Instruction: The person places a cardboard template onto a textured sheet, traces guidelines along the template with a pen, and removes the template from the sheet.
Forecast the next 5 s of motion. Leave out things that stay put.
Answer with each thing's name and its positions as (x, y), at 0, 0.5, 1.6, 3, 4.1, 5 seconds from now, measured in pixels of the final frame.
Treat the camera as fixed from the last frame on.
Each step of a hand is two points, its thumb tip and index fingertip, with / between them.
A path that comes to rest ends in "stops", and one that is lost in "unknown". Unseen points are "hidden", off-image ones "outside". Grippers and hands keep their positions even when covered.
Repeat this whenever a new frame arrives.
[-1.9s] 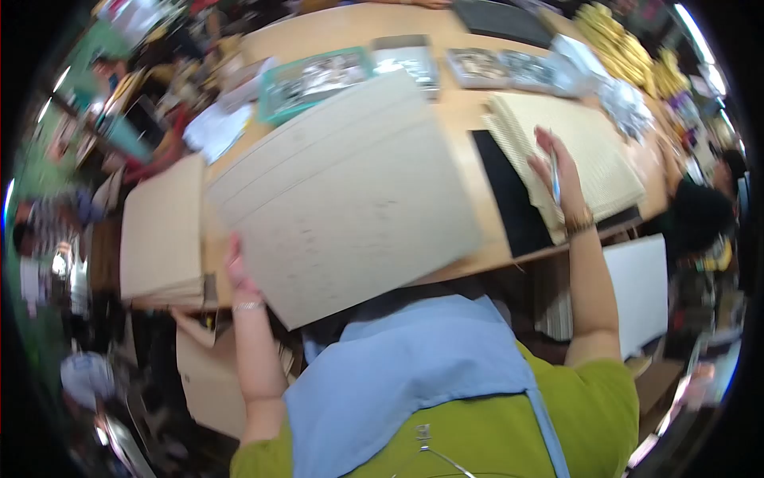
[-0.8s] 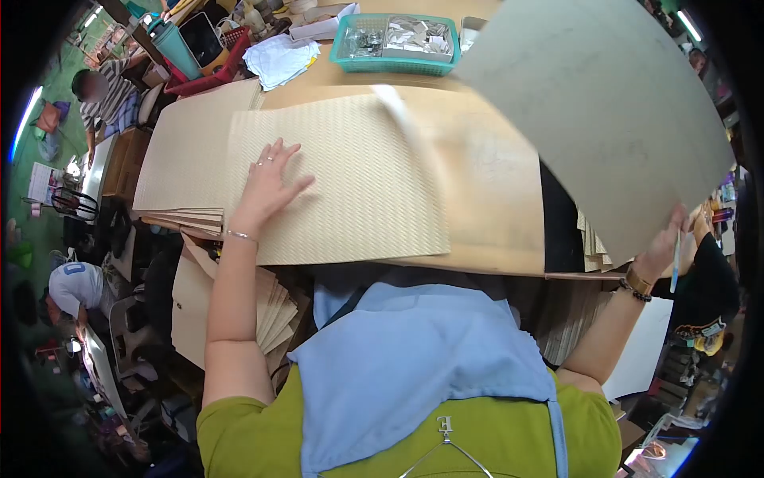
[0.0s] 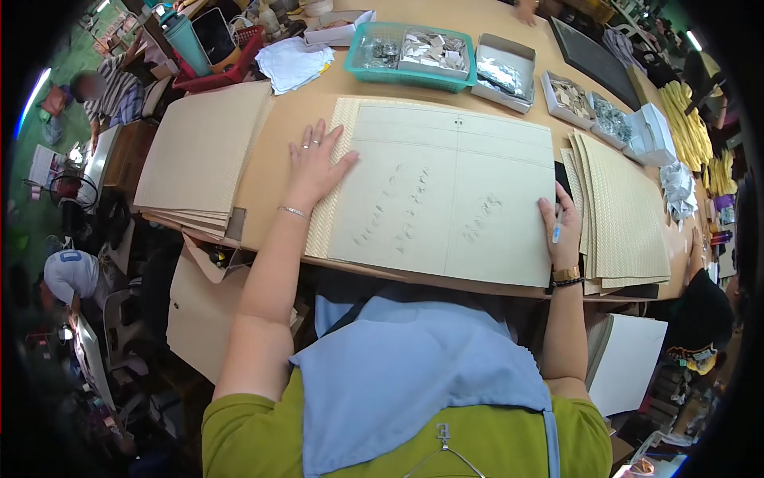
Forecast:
grey cardboard template with handwriting: (448, 194) (430, 185) (435, 193) stops
blue ballpoint pen: (557, 223) (532, 211) (530, 170) (531, 168) (473, 282) (473, 280)
right hand: (541, 198)/(549, 182) (516, 192)/(532, 178) (510, 166)/(524, 152) (510, 163)/(525, 150) (441, 272)/(441, 269) (440, 270)/(440, 270)

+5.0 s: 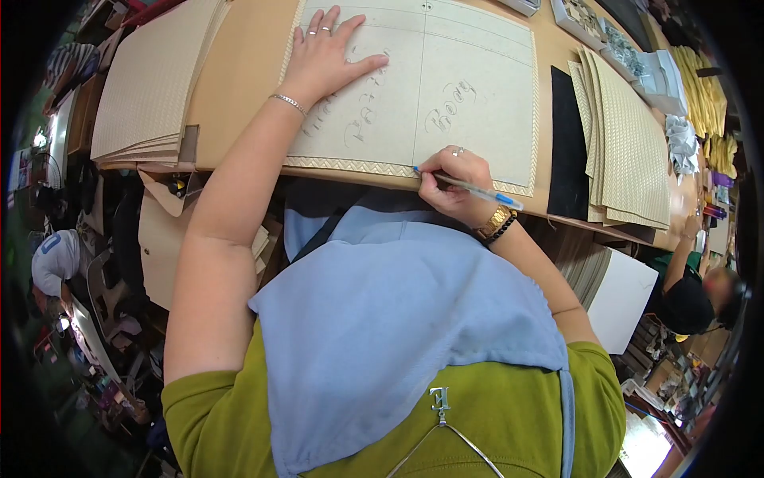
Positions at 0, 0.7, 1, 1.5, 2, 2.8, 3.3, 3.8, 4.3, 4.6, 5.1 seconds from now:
blue ballpoint pen: (470, 188) (349, 144) (358, 144) (433, 150) (543, 193) (538, 193) (587, 153) outside outside stops
right hand: (429, 174)/(429, 174) (315, 157)/(310, 153) (324, 161)/(325, 156) (393, 160)/(392, 158) (509, 186)/(508, 186) (505, 185)/(508, 182) (558, 138)/(556, 133) outside outside/(436, 2) stops

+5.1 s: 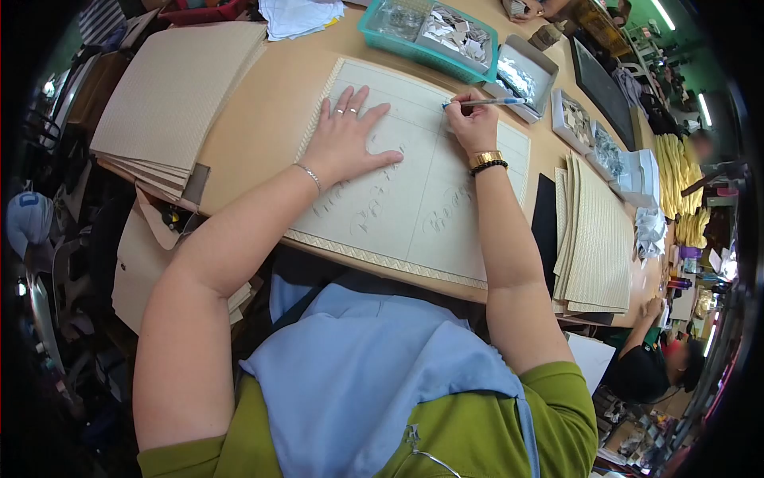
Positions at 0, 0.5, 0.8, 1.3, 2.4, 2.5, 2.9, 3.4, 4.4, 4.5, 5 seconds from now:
grey cardboard template with handwriting: (421, 179) hidden hidden hidden (423, 217) (420, 219) (420, 221) (419, 200) (401, 144) (397, 146) (436, 194)
blue ballpoint pen: (485, 103) (487, 101) (487, 101) (487, 101) (528, 238) (521, 250) (517, 251) (527, 245) (591, 260) (591, 269) (565, 290)
cream woven-textured sheet: (420, 182) (420, 182) (420, 182) (420, 182) (420, 182) (420, 182) (420, 182) (420, 182) (594, 239) (593, 243) (599, 238)
right hand: (452, 102)/(454, 104) (456, 100)/(460, 104) (455, 101)/(459, 105) (455, 100)/(459, 104) (522, 219)/(527, 209) (511, 234)/(520, 223) (509, 235)/(518, 226) (525, 227)/(531, 218) (593, 244)/(603, 245) (596, 252)/(610, 254) (544, 251)/(537, 239)

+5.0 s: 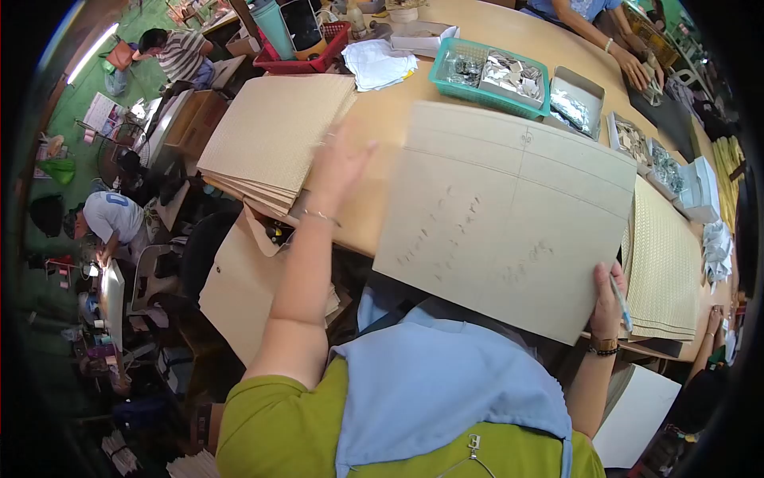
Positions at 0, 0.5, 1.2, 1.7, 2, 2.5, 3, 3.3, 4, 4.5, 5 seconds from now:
grey cardboard template with handwriting: (504, 217) (609, 188) (538, 233) (498, 202) (493, 201) (482, 202) (484, 202) (485, 199) (488, 203) (493, 208) (490, 215)
blue ballpoint pen: (621, 302) (673, 323) (643, 286) (589, 242) (590, 247) (595, 243) (599, 232) (598, 235) (588, 244) (579, 255) (579, 252)
cream woven-textured sheet: (275, 131) (277, 129) (486, 204) stops
left hand: (370, 144)/(348, 119) (332, 141)/(331, 144) (452, 154)/(448, 128) (422, 164)/(404, 137) (427, 166)/(407, 138) (421, 166)/(402, 138) (421, 166)/(403, 140) (420, 165)/(403, 140) (420, 162)/(404, 136) (416, 171)/(404, 142) (413, 168)/(401, 141)
right hand: (600, 264)/(594, 255) (679, 275)/(672, 260) (626, 261)/(626, 253) (581, 219)/(592, 206) (583, 226)/(594, 211) (580, 221)/(590, 208) (582, 219)/(594, 206) (582, 220)/(594, 207) (574, 223)/(587, 210) (566, 240)/(584, 227) (566, 241)/(583, 229)

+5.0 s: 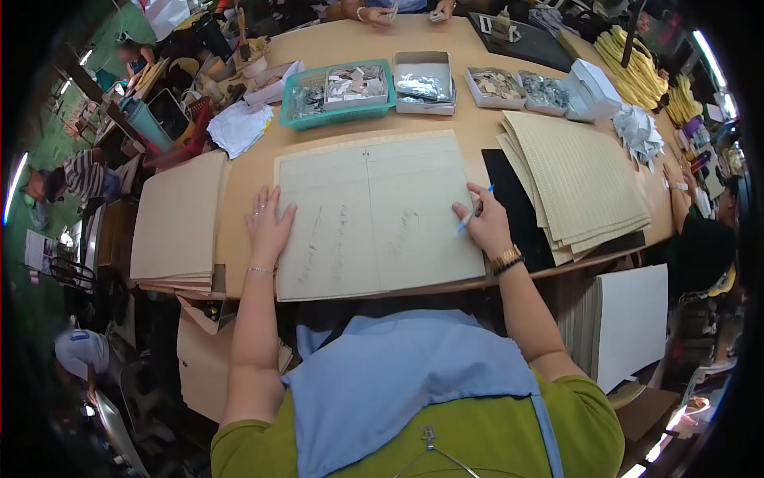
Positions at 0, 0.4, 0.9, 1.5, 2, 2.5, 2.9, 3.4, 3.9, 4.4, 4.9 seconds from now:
blue ballpoint pen: (474, 209) (477, 213) (474, 207) (461, 164) stops
left hand: (293, 208)/(276, 189) (295, 206)/(277, 188) (295, 205)/(278, 185) (297, 200)/(278, 179) (298, 197)/(282, 175) (299, 197)/(282, 175) (297, 198)/(280, 177) (299, 196)/(281, 175) (299, 196)/(281, 175) (297, 195)/(280, 170) (341, 190)/(327, 164)
right hand: (455, 207)/(470, 187) (456, 211)/(472, 192) (454, 206)/(467, 190) (443, 166)/(453, 150) stops

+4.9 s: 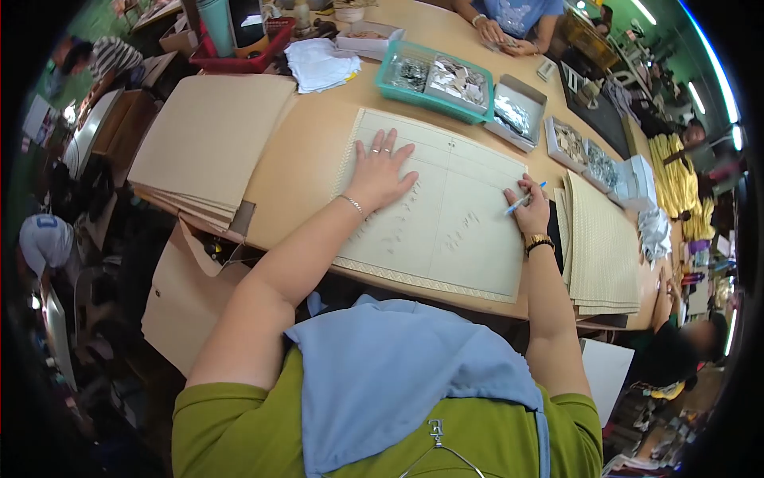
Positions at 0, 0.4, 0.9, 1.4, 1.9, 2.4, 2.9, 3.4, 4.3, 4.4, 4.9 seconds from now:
blue ballpoint pen: (524, 200) (470, 127) (389, 97) (390, 95) (389, 98) (490, 150) (557, 175) (551, 173) (558, 172) (562, 175) (490, 131)
left hand: (414, 178)/(408, 146) (417, 181)/(408, 144) (415, 179)/(397, 142) (413, 177)/(398, 142) (414, 177)/(397, 144) (417, 180)/(407, 144) (503, 206)/(509, 170) (511, 223)/(514, 176) (508, 220)/(514, 174) (496, 212)/(499, 164) (416, 201)/(415, 150)
right hand: (510, 192)/(522, 184) (443, 118)/(439, 109) (369, 103)/(376, 104) (367, 103)/(374, 104) (367, 105)/(372, 104) (468, 143)/(467, 141) (538, 167)/(538, 168) (533, 167)/(533, 169) (544, 162)/(541, 160) (549, 162)/(547, 159) (467, 134)/(469, 136)

